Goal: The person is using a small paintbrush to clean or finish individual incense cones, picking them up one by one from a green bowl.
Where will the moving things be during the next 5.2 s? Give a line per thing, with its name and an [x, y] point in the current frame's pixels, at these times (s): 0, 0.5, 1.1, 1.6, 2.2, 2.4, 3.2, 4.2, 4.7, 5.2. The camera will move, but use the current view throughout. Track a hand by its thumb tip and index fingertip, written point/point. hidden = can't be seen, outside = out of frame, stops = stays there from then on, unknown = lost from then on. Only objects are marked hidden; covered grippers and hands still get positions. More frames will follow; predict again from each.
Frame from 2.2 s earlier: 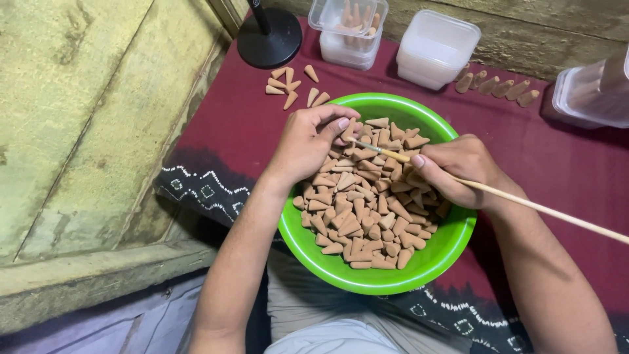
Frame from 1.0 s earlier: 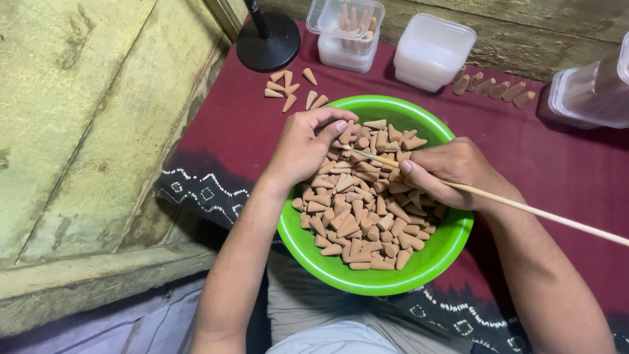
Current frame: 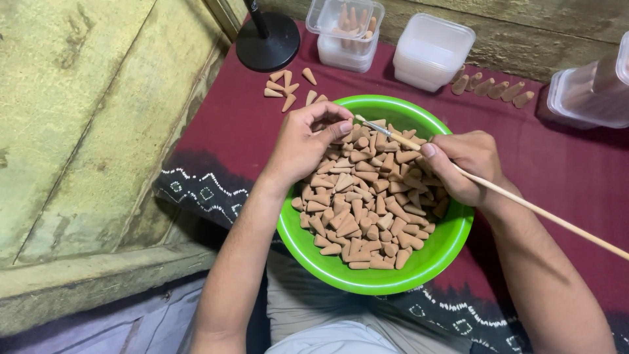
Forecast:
left hand: [352, 125]/[351, 115] [356, 127]/[353, 116] [359, 131]/[358, 120] [362, 133]/[358, 120] [355, 133]/[352, 127] [356, 136]/[351, 126] [353, 136]/[350, 129] [357, 142]/[352, 135] [355, 143]/[347, 127] [350, 134]/[348, 120]
right hand: [428, 143]/[437, 174] [416, 157]/[440, 187] [412, 158]/[438, 185] [425, 146]/[435, 176] [430, 150]/[454, 177] [424, 146]/[441, 173] [419, 151]/[437, 174] [410, 158]/[441, 179] [408, 158]/[431, 179] [415, 150]/[443, 174]

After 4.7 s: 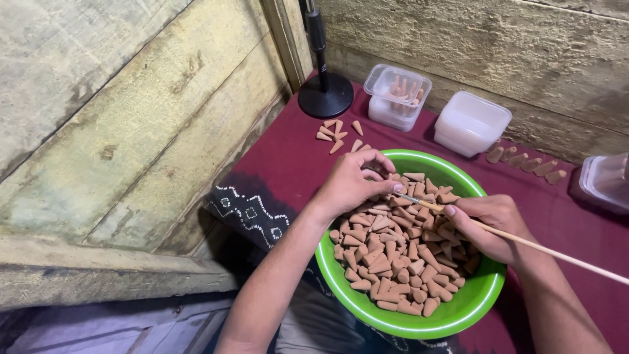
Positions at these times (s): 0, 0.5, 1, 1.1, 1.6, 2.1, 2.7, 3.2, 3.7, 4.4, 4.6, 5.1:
thin wooden paintbrush: [521, 240] [523, 239] [511, 238] [508, 242] [524, 244] [510, 245] [511, 240] [510, 247] [519, 241] [510, 245] [513, 247] [519, 240]
left hand: [401, 188]/[395, 173] [396, 180]/[396, 168] [390, 177]/[401, 164] [390, 177]/[400, 164] [387, 176]/[399, 165] [385, 177]/[400, 164] [389, 181]/[402, 169] stops
right hand: [448, 209]/[467, 232] [455, 203]/[479, 229] [448, 205]/[473, 228] [445, 206]/[469, 230] [453, 206]/[471, 231] [442, 212]/[461, 230] [453, 205]/[471, 229] [443, 213]/[462, 234] [459, 206]/[472, 230] [444, 211]/[468, 233] [442, 212]/[469, 234] [455, 203]/[474, 230]

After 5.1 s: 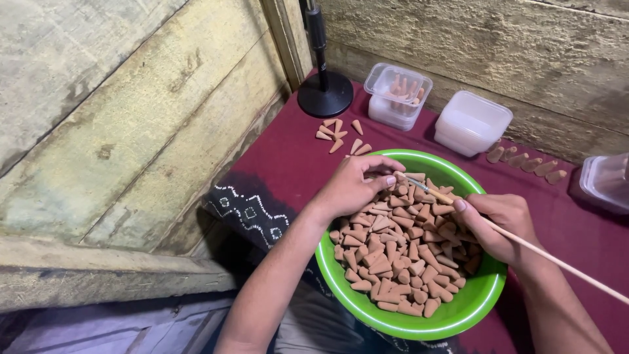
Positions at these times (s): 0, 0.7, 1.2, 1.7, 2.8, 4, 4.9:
right hand: [456, 203]/[476, 230] [445, 212]/[468, 234] [448, 208]/[470, 234] [457, 205]/[474, 229] [449, 211]/[468, 236] [457, 206]/[475, 231] [445, 212]/[460, 233]

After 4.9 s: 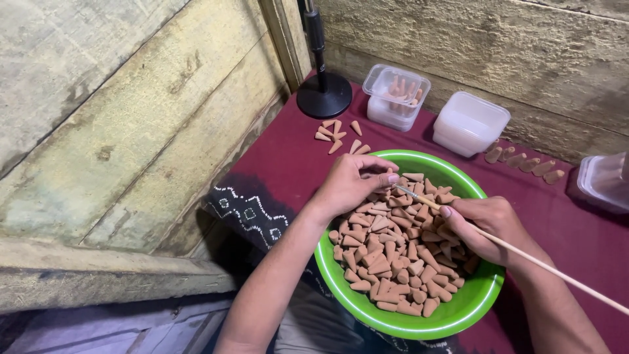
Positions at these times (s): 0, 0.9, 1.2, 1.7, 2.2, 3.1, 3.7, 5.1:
thin wooden paintbrush: [511, 248] [508, 249] [507, 246] [508, 250] [513, 247] [509, 246] [519, 247] [509, 188]
left hand: [397, 179]/[399, 170] [393, 177]/[394, 163] [387, 178]/[398, 164] [393, 180]/[400, 169] [382, 177]/[401, 168] [389, 175]/[398, 163] [397, 176]/[398, 165] [424, 214]/[424, 209]
right hand: [444, 212]/[459, 233] [444, 208]/[462, 230] [449, 209]/[466, 230] [442, 213]/[460, 234] [456, 210]/[474, 235] [446, 210]/[462, 230] [450, 208]/[473, 231] [431, 217]/[436, 205]

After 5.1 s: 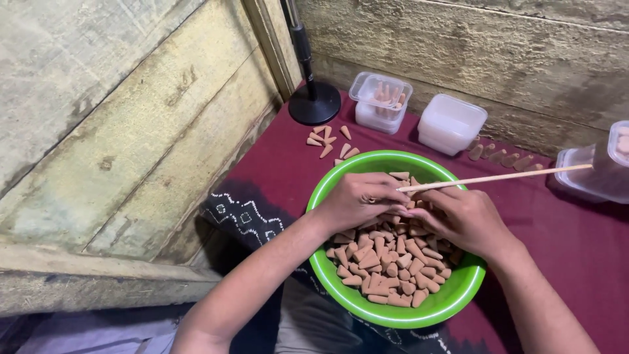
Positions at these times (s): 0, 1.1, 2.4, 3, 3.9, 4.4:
thin wooden paintbrush: [482, 179] [472, 142] [372, 254] [369, 251] [335, 235] [340, 236]
left hand: [407, 207]/[407, 203] [393, 186]/[406, 174] [392, 191]/[403, 190] [394, 189]/[405, 188] [406, 199]/[412, 196] [410, 203]/[413, 202]
right hand: [416, 212]/[420, 200] [429, 187]/[426, 180] [422, 195]/[423, 185] [420, 199]/[422, 187] [433, 186]/[426, 184] [433, 185]/[426, 184]

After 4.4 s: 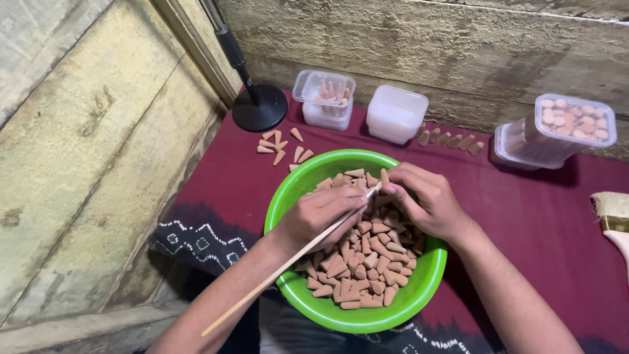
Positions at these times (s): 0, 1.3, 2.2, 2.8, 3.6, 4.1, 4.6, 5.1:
thin wooden paintbrush: [299, 255] [316, 215] [434, 214] [465, 211] [459, 207] stops
brown incense cone: [384, 178] [372, 195] hidden hidden [296, 151] [291, 158] stops
left hand: [364, 208]/[367, 206] [376, 221]/[376, 211] [357, 205]/[353, 204] [329, 184]/[333, 182] [298, 159]/[294, 151] [294, 160]/[296, 153] [299, 158]/[292, 147] [303, 159]/[293, 147]
right hand: [386, 184]/[379, 182] [377, 199]/[374, 190] [390, 220]/[380, 181] [426, 197]/[410, 198] [413, 192]/[403, 200] [411, 190]/[404, 204] stops

